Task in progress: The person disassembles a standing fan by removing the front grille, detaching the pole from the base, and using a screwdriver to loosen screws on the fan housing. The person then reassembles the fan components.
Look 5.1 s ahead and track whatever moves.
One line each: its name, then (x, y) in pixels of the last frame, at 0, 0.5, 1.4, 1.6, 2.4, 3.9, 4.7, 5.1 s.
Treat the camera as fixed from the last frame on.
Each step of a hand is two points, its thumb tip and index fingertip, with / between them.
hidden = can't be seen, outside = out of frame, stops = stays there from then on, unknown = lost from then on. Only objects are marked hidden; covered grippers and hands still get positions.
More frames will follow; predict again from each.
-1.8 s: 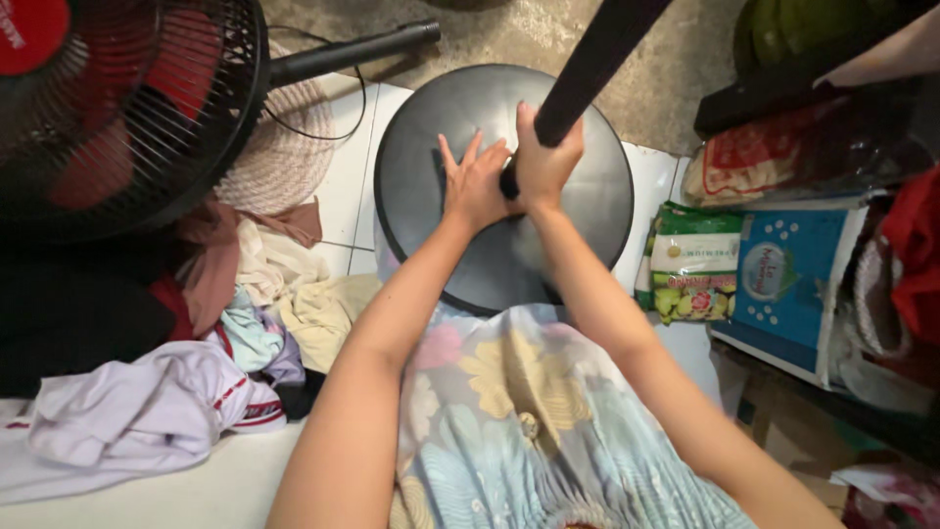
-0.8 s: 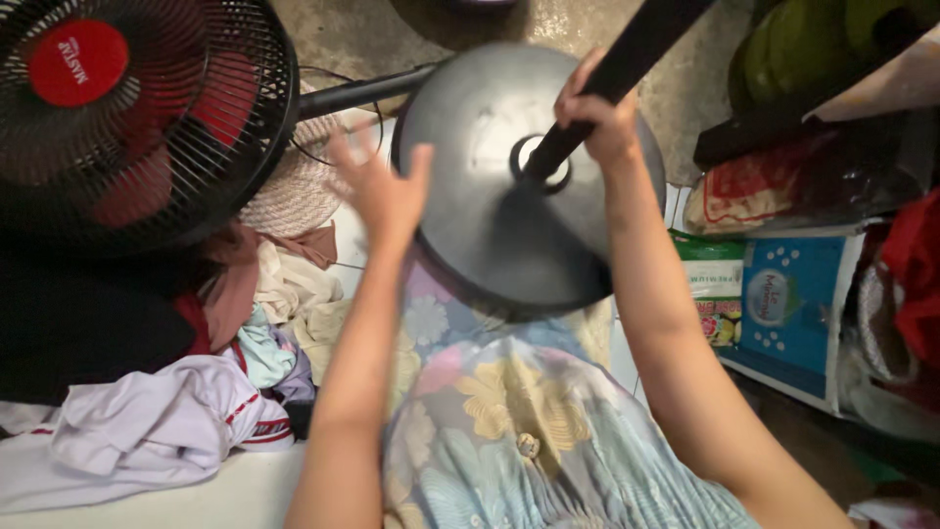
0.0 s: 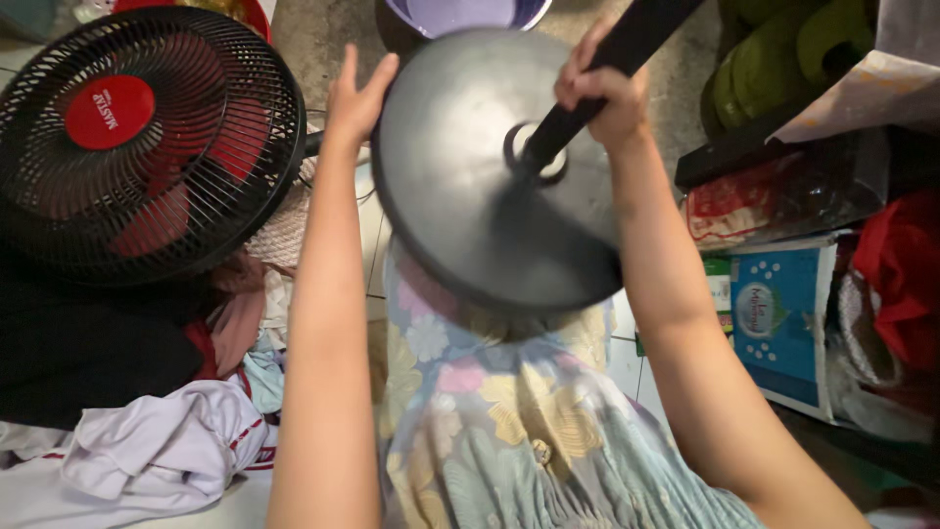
round dark grey fan base: (521, 165) (520, 120) (491, 140) (521, 139) (550, 132) (525, 150) (503, 140) (512, 125)
black fan stand pole: (632, 41) (654, 46) (660, 7) hidden hidden (692, 109) (688, 38) outside
black plastic locking nut: hidden hidden (449, 154) (473, 148) (499, 160) (416, 199) (329, 168) (342, 96)
left hand: (388, 76)/(349, 61) (435, 160)/(412, 168) (346, 178)/(300, 154) (376, 192)/(329, 182) (527, 176)/(494, 100) (448, 198)/(432, 136) (317, 158)/(335, 130) (357, 101)/(342, 92)
right hand: (585, 89)/(592, 66) (588, 63)/(602, 54) (570, 68)/(560, 86) (564, 131)/(555, 146) (562, 150)/(553, 165) (559, 151)/(548, 169) (637, 40)/(624, 61) outside

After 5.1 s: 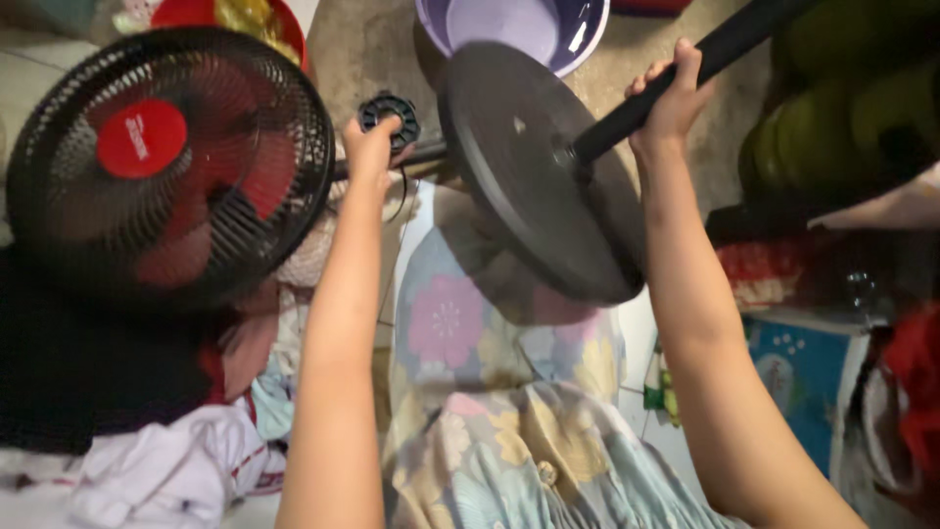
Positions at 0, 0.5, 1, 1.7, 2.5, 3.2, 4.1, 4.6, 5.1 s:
round dark grey fan base: (549, 169) (593, 129) (604, 115) (601, 86) (598, 58) (600, 31) (616, 160) (679, 132) (668, 152)
black fan stand pole: (720, 51) (759, 23) (748, 19) (749, 2) outside outside (756, 154) (721, 165) (691, 181)
black plastic locking nut: (388, 121) (413, 103) (417, 116) stops
purple plastic basin: (511, 18) (511, 18) outside outside outside outside stops
left hand: (396, 122)/(383, 110) (412, 92)/(405, 97) (477, 53)/(488, 66) (477, 4)/(493, 7) outside (487, 148)/(450, 145) (505, 142)/(492, 134) (582, 149)/(573, 143) (565, 193)/(548, 201)
right hand: (684, 46)/(676, 63) (695, 51)/(709, 53) (669, 66)/(680, 70) (660, 56)/(671, 62) (645, 47)/(655, 55) (659, 19)/(674, 28) (701, 192)/(711, 194) (678, 221)/(703, 218) (650, 236)/(684, 224)

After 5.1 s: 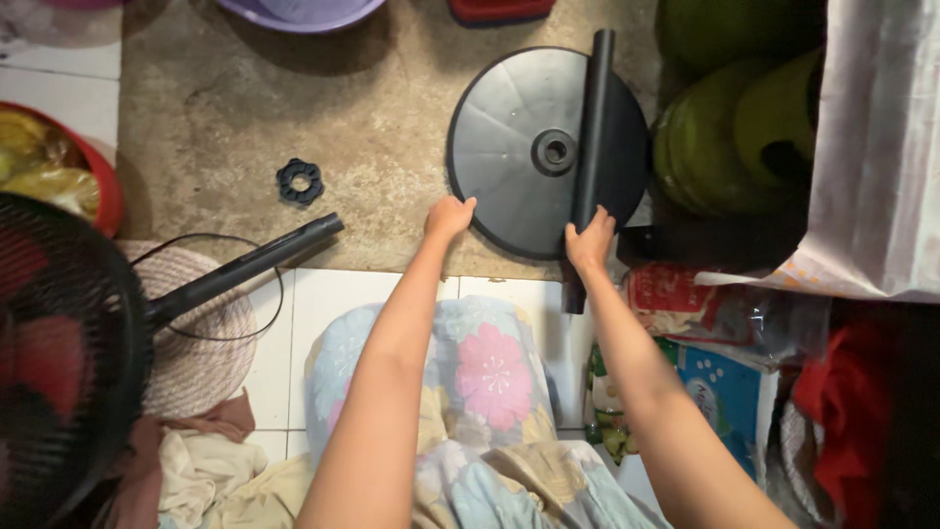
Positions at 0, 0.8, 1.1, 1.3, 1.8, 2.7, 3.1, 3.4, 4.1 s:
round dark grey fan base: (548, 151) (514, 195) stops
black fan stand pole: (590, 165) (550, 205) stops
black and red fan head with neck and cord: (32, 353) (32, 353) (32, 353) (32, 353) (41, 360) (60, 363) (13, 384) (48, 266) (225, 195)
left hand: (472, 201)/(459, 212) (287, 289)/(295, 281) (222, 329)/(228, 317) (188, 364)/(184, 354) (100, 510)/(104, 473) outside/(78, 496) outside outside (103, 212)/(142, 215)
right hand: (570, 224)/(600, 204) (472, 235)/(494, 189) (357, 261)/(354, 211) (328, 278)/(317, 233) (284, 305)/(270, 275) (239, 313)/(223, 293) (246, 330)/(224, 306) (308, 311)/(287, 279) (408, 312)/(401, 301)

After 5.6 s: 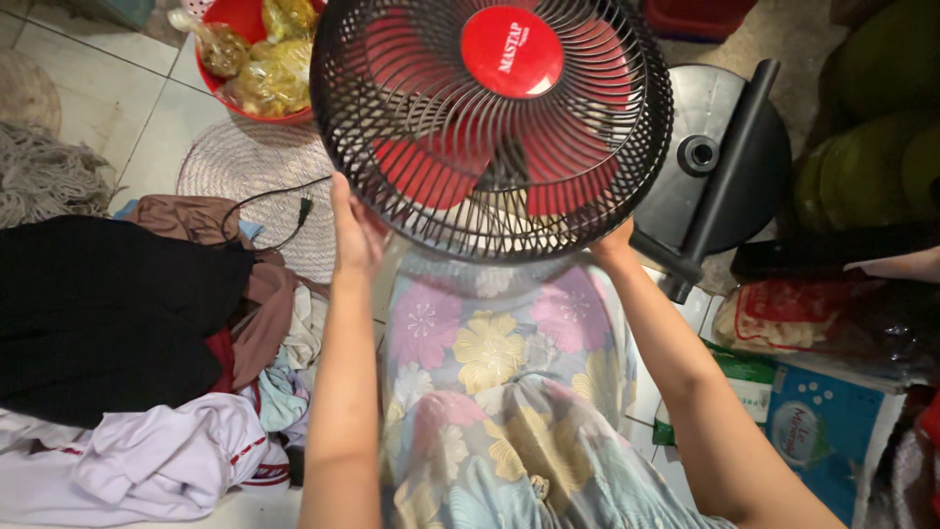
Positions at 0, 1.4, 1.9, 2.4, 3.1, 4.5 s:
black and red fan head with neck and cord: (493, 106) (459, 109) (496, 97) (520, 111) (533, 91) (518, 120)
left hand: (335, 176)/(375, 163) (307, 158)/(340, 135) (284, 142)/(324, 110) (295, 158)/(328, 128) (353, 133)/(369, 145) (410, 136)/(407, 136)
right hand: (574, 206)/(579, 190) (601, 162)/(605, 159) (571, 178)/(577, 172) (562, 186)/(569, 177) (556, 197)/(565, 183) (578, 225)/(581, 208)

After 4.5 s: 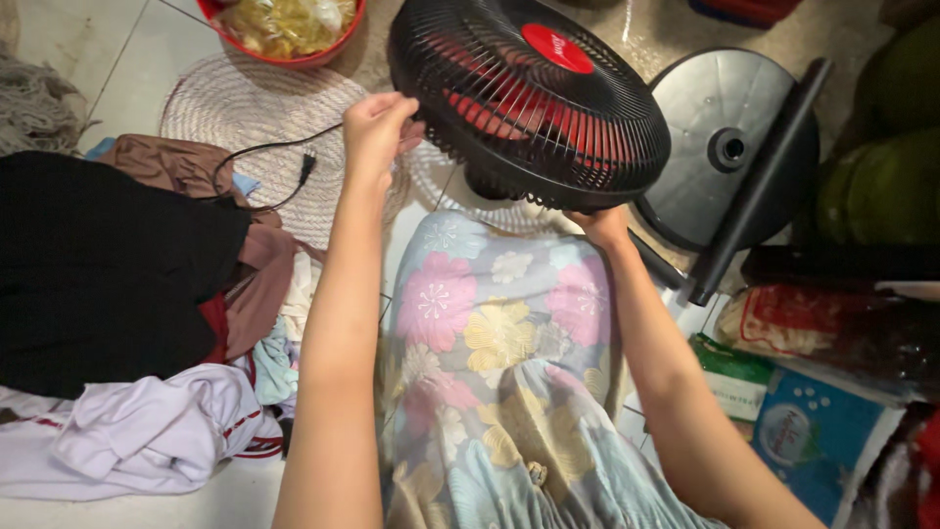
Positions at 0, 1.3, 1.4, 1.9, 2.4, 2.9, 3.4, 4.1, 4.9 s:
black and red fan head with neck and cord: (529, 97) (531, 128) (529, 127) (531, 121) (527, 117) (559, 114) (552, 62) (520, 68) (489, 275)
left hand: (415, 102)/(412, 101) (425, 130)/(403, 105) (424, 133)/(401, 110) (366, 44)/(371, 66) (404, 64)/(422, 88) (368, 56)/(409, 76) (373, 87)/(407, 94) (370, 64)/(398, 60) (389, 190)/(354, 148)
right hand: (572, 213)/(577, 196) (683, 153)/(696, 145) (675, 155)/(690, 150) (670, 111)/(621, 138) (657, 127)/(628, 131) (684, 165)/(713, 133) (621, 166)/(721, 66) (547, 242)/(610, 167) (536, 349)/(545, 316)

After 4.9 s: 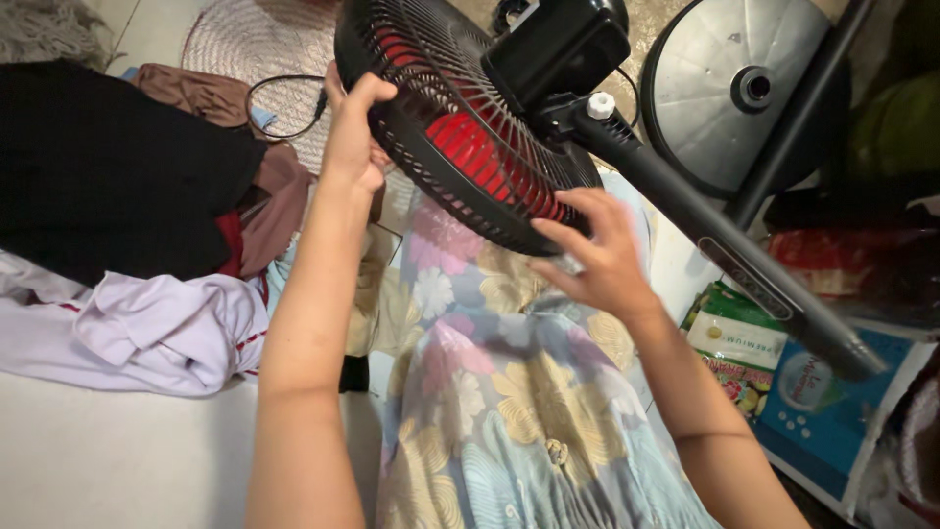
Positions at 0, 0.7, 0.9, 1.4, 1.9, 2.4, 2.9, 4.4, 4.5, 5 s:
black and red fan head with neck and cord: (470, 115) (460, 143) (471, 111) outside outside outside outside (555, 41) (556, 38) (557, 31)
purple screwdriver with red collar: hidden hidden hidden hidden hidden hidden outside (583, 125) (587, 124) (636, 93)
left hand: (385, 86)/(352, 48) (378, 198)/(324, 114) (386, 187)/(335, 102) (425, 118)/(410, 75) (424, 100)/(416, 73) (557, 47)/(557, 36) (843, 17)/outside (490, 125)/(474, 131) (489, 118)/(484, 118) (474, 106)/(471, 95)
right hand: (539, 257)/(546, 217) (598, 214)/(623, 174) (601, 204)/(628, 157) (606, 147)/(634, 101) (592, 132)/(613, 90) (631, 114)/(653, 86) outside (589, 131)/(602, 116) (598, 131)/(610, 117) (668, 98)/(677, 85)

